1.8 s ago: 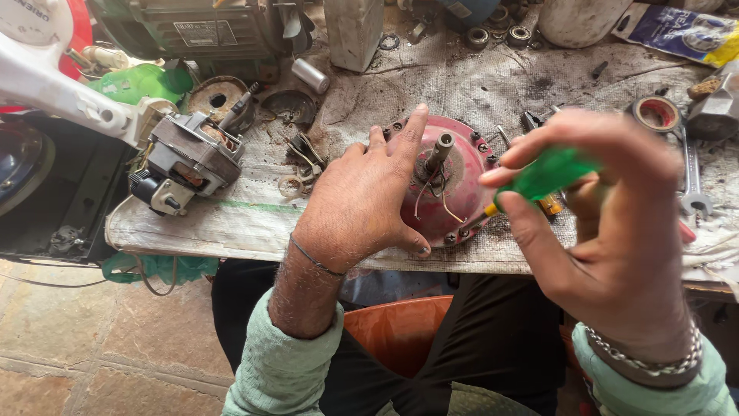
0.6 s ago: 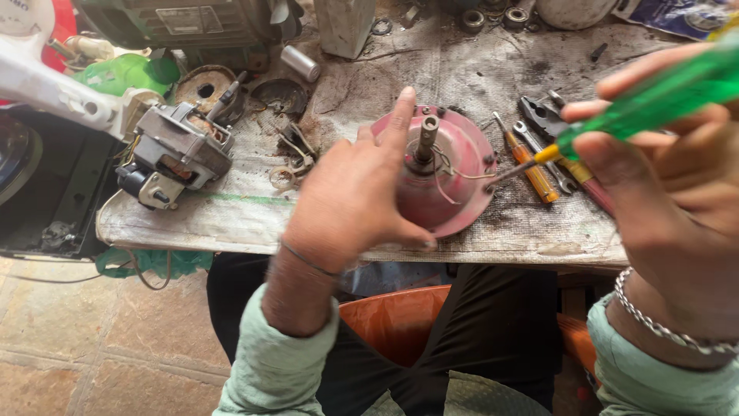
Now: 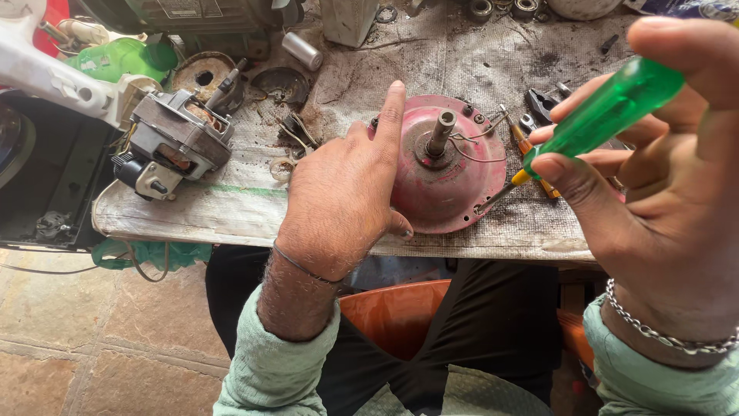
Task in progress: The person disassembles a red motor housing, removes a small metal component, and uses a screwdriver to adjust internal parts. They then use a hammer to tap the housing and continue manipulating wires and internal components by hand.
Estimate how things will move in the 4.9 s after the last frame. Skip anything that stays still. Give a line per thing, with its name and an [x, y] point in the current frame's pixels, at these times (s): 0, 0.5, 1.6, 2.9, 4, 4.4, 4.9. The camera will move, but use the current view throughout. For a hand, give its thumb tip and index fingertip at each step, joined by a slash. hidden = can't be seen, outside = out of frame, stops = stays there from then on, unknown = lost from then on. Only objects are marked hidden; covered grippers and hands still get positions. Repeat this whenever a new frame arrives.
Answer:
green-handled screwdriver: [577, 132] [584, 136] [601, 145] [593, 145] [600, 162] [597, 159] [589, 167]
left hand: [405, 237]/[390, 81] [403, 239]/[414, 81] [415, 241]/[414, 80] [415, 242]/[412, 84] stops
right hand: [543, 165]/[642, 63] [529, 160]/[644, 70] [548, 163]/[662, 89] [533, 159]/[634, 73] [679, 179]/[614, 160] [668, 169]/[610, 142] [663, 159]/[605, 133]

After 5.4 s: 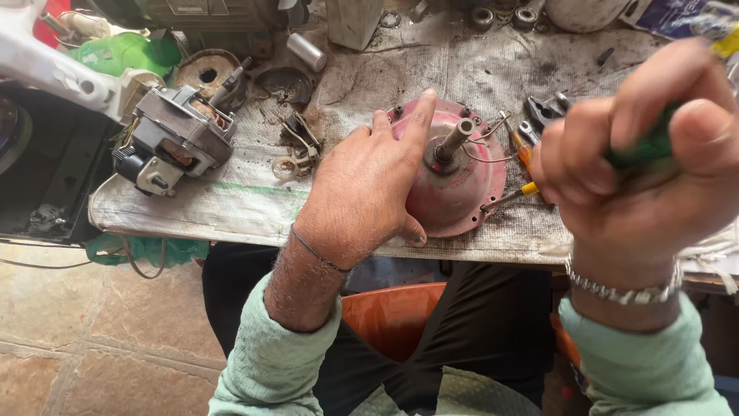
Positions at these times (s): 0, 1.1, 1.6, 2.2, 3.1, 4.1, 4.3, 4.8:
green-handled screwdriver: [612, 159] [559, 153] [570, 142] [581, 142] [580, 146] [631, 120] [629, 129] [561, 153]
left hand: [415, 244]/[423, 84] [415, 244]/[414, 87] [415, 245]/[414, 88] [415, 245]/[415, 87] [413, 244]/[415, 91] [412, 248]/[405, 98] [394, 227]/[390, 115] [395, 227]/[413, 86]
right hand: [710, 102]/[628, 140] [534, 177]/[591, 91] [526, 172]/[610, 74] [537, 174]/[634, 64] [542, 167]/[624, 68] [583, 138]/[625, 104] [593, 141]/[622, 118] [524, 183]/[612, 84]

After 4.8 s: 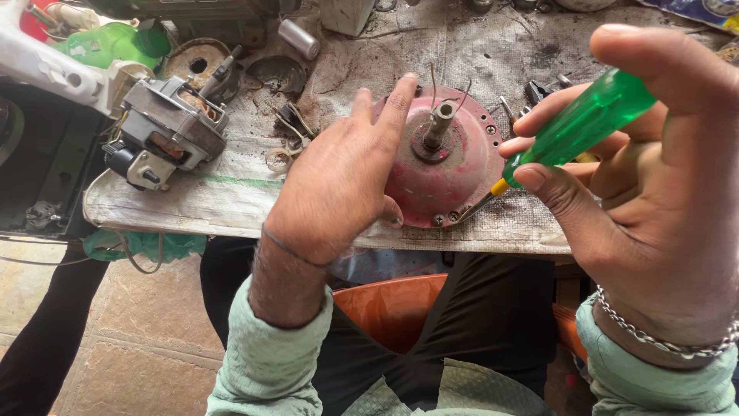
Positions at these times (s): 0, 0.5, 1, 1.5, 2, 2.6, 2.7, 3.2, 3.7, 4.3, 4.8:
green-handled screwdriver: [560, 139] [557, 141] [566, 139] [560, 152] [558, 153] [555, 147] [555, 150] [569, 140] [576, 135] [572, 136] [631, 112]
left hand: [392, 218]/[407, 72] [402, 227]/[407, 77] [420, 228]/[403, 83] [422, 234]/[405, 83] [420, 233]/[404, 82] [420, 233]/[400, 82] [419, 230]/[401, 82] [420, 231]/[400, 84] [419, 229]/[401, 82] [422, 233]/[398, 79] [388, 215]/[394, 97]
right hand: [521, 171]/[613, 62] [515, 171]/[601, 75] [521, 168]/[609, 73] [523, 177]/[576, 89] [520, 186]/[576, 91] [509, 170]/[603, 66] [509, 172]/[597, 69] [523, 168]/[606, 53] [534, 165]/[627, 58] [520, 161]/[613, 45] [586, 139]/[669, 59]

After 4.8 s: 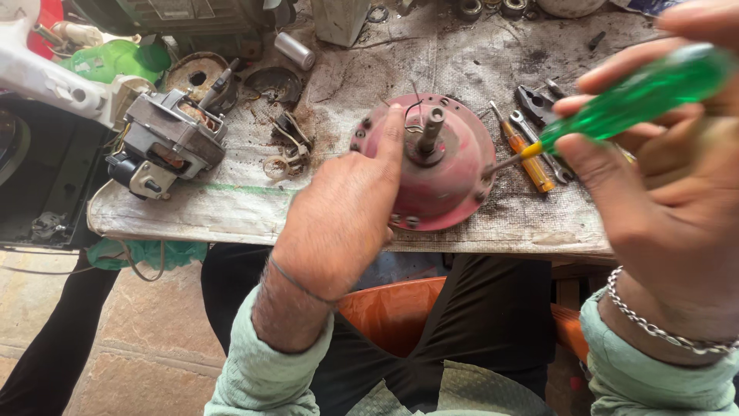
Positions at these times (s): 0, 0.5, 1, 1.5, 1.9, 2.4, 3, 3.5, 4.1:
green-handled screwdriver: [606, 113] [562, 151] [538, 148] [531, 170] [518, 180] [569, 144] [647, 80] [577, 106] [303, 98]
small orange screwdriver: [523, 151] [523, 151] [523, 151] [523, 151] [523, 151] [523, 151] [523, 151] [523, 151] [514, 139]
left hand: [383, 219]/[385, 104] [397, 218]/[375, 151] [409, 235]/[384, 166] [405, 234]/[379, 171] [428, 238]/[428, 227] [426, 235]/[422, 240] [389, 215]/[391, 216] [448, 167]/[432, 166] [303, 125]/[327, 70]
right hand: [567, 140]/[638, 63] [523, 184]/[624, 80] [505, 179]/[580, 76] [491, 194]/[553, 94] [483, 208]/[553, 101] [530, 179]/[627, 67] [645, 107]/[658, 92] [593, 140]/[637, 160] [508, 142]/[525, 114]

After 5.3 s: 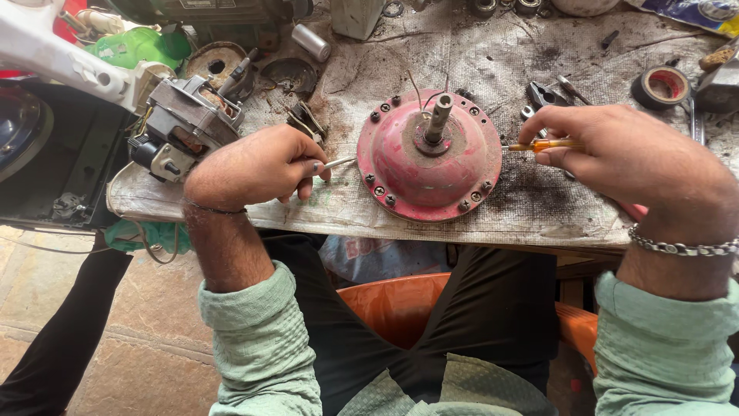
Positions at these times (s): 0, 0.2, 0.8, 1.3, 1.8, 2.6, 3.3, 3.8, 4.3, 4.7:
green-handled screwdriver: [314, 169] [315, 172] [317, 187] [323, 196] [326, 186] [217, 183] [221, 164] [326, 168] [332, 169] [224, 186]
small orange screwdriver: [547, 146] [552, 145] [550, 144] [549, 148] [555, 152] [533, 169] [528, 137] [546, 132] [548, 131] [529, 131]
left hand: [323, 168]/[329, 173] [318, 171]/[327, 176] [313, 188]/[320, 190] [321, 198]/[330, 200] [327, 184]/[331, 181] [319, 144]/[319, 156] [324, 144]/[326, 148] [317, 168]/[338, 157] [321, 173]/[348, 155] [330, 161]/[341, 160]
right hand: [533, 154]/[521, 137] [543, 157]/[530, 143] [539, 157]/[527, 140] [550, 155]/[534, 143] [531, 164]/[524, 146] [520, 178]/[515, 167] [524, 144]/[516, 127] [523, 142]/[522, 122] [528, 143]/[525, 122] [515, 133]/[513, 118]

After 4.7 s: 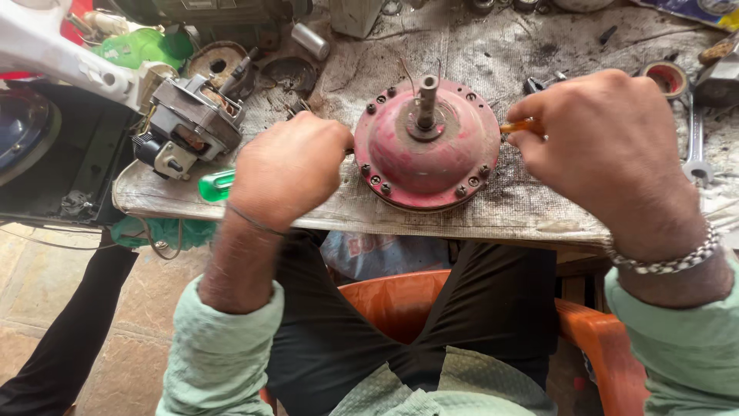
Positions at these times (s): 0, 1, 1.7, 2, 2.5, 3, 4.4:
green-handled screwdriver: [225, 183] [338, 145] [285, 216] [284, 212] hidden hidden hidden
red motor housing cover with shaft: [426, 143] [428, 146] [404, 116] [390, 103] [356, 69] [364, 64] [358, 56]
small orange screwdriver: [523, 126] hidden [499, 131] [475, 104] [421, 45] [422, 38] hidden
round motor base with rotor ring and bearing: hidden hidden [425, 164] [425, 164] [425, 164] [425, 164] [479, 124]
left hand: [328, 158]/[339, 157] [362, 146]/[358, 144] [357, 163]/[349, 146] [357, 158]/[349, 144] [337, 164]/[344, 136] [324, 133]/[312, 80] [313, 42]/[310, 29]
right hand: [510, 128]/[508, 114] [511, 152]/[499, 137] [467, 89]/[458, 73] [431, 52]/[425, 56] [369, 1]/[375, 26] outside/[386, 15] [490, 197]/[499, 159]

